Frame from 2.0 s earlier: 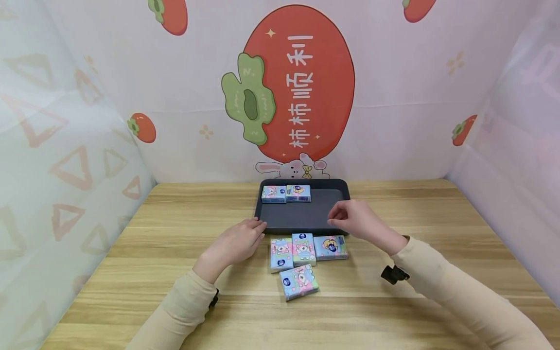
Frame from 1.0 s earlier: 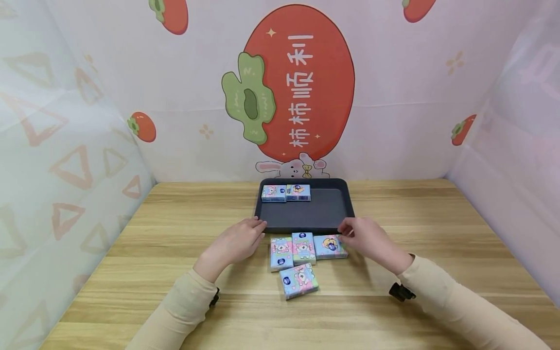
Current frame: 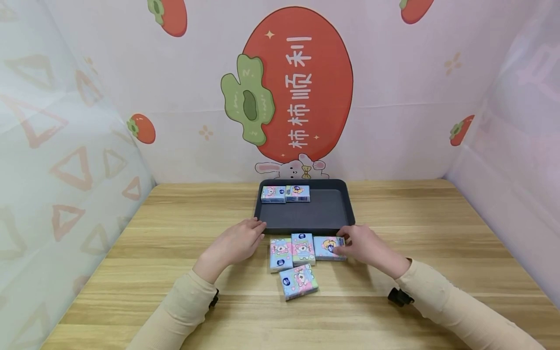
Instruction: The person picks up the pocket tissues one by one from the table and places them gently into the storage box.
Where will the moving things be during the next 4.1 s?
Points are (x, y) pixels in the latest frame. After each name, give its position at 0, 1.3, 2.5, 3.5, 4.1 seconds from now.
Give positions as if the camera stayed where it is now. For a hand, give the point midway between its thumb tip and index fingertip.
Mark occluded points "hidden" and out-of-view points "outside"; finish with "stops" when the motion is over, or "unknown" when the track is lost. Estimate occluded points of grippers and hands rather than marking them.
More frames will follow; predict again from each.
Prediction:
blue pocket tissue pack with yellow cartoon: (330, 248) (332, 250) (332, 250) (333, 244) (333, 236)
right hand: (332, 246) (333, 249) (334, 247) (336, 238) (336, 230)

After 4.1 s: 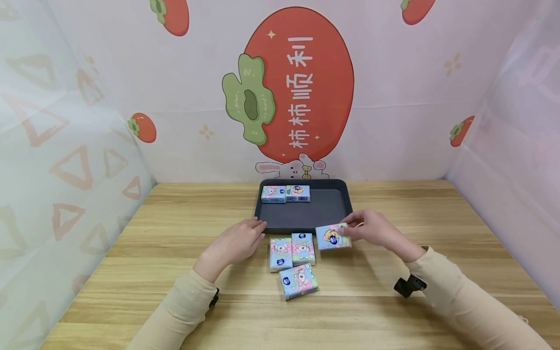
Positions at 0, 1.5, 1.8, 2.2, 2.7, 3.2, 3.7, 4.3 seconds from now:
blue pocket tissue pack with yellow cartoon: (333, 236) (328, 205) (326, 204) (324, 201) (323, 197) (323, 195) stops
right hand: (336, 230) (332, 201) (329, 198) (327, 196) (327, 192) (326, 190) (326, 188) (326, 185)

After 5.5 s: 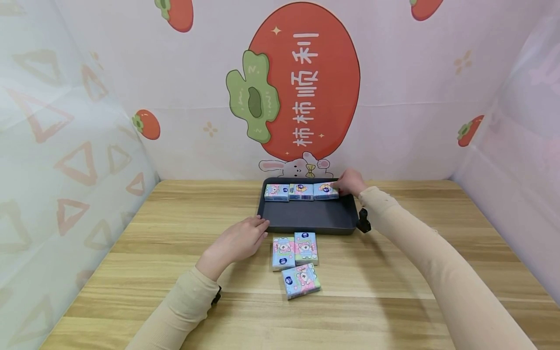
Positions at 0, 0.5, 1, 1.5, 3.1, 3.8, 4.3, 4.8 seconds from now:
right hand: (330, 188) (330, 187) (331, 188) (332, 189) (333, 184) (321, 199) (312, 213) (307, 231)

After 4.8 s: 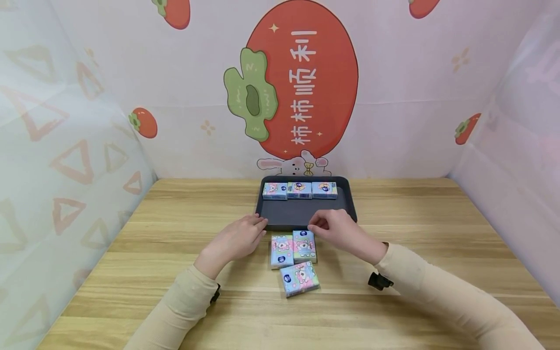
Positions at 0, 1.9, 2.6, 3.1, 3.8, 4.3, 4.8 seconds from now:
blue pocket tissue pack with pink cartoon: (299, 279) (300, 280) (302, 283) (302, 284) (303, 286) (304, 280) (305, 266)
right hand: (305, 230) (299, 278) (300, 282) (300, 284) (303, 282) (305, 274) (308, 260)

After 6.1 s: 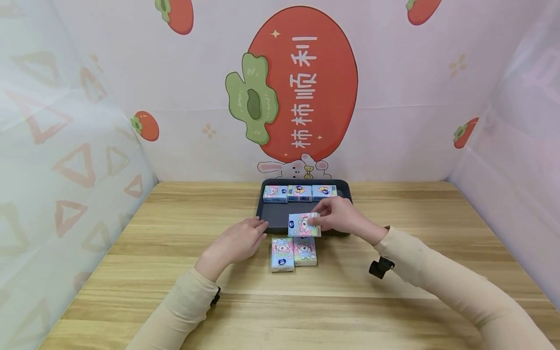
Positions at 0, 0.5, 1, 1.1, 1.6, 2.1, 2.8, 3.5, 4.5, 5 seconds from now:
blue pocket tissue pack with pink cartoon: (304, 225) (301, 217) (296, 211) (295, 209) (292, 206) (288, 206) (281, 205) (276, 206) stops
right hand: (307, 221) (303, 212) (298, 205) (297, 204) (294, 201) (290, 200) (282, 198) (279, 199) stops

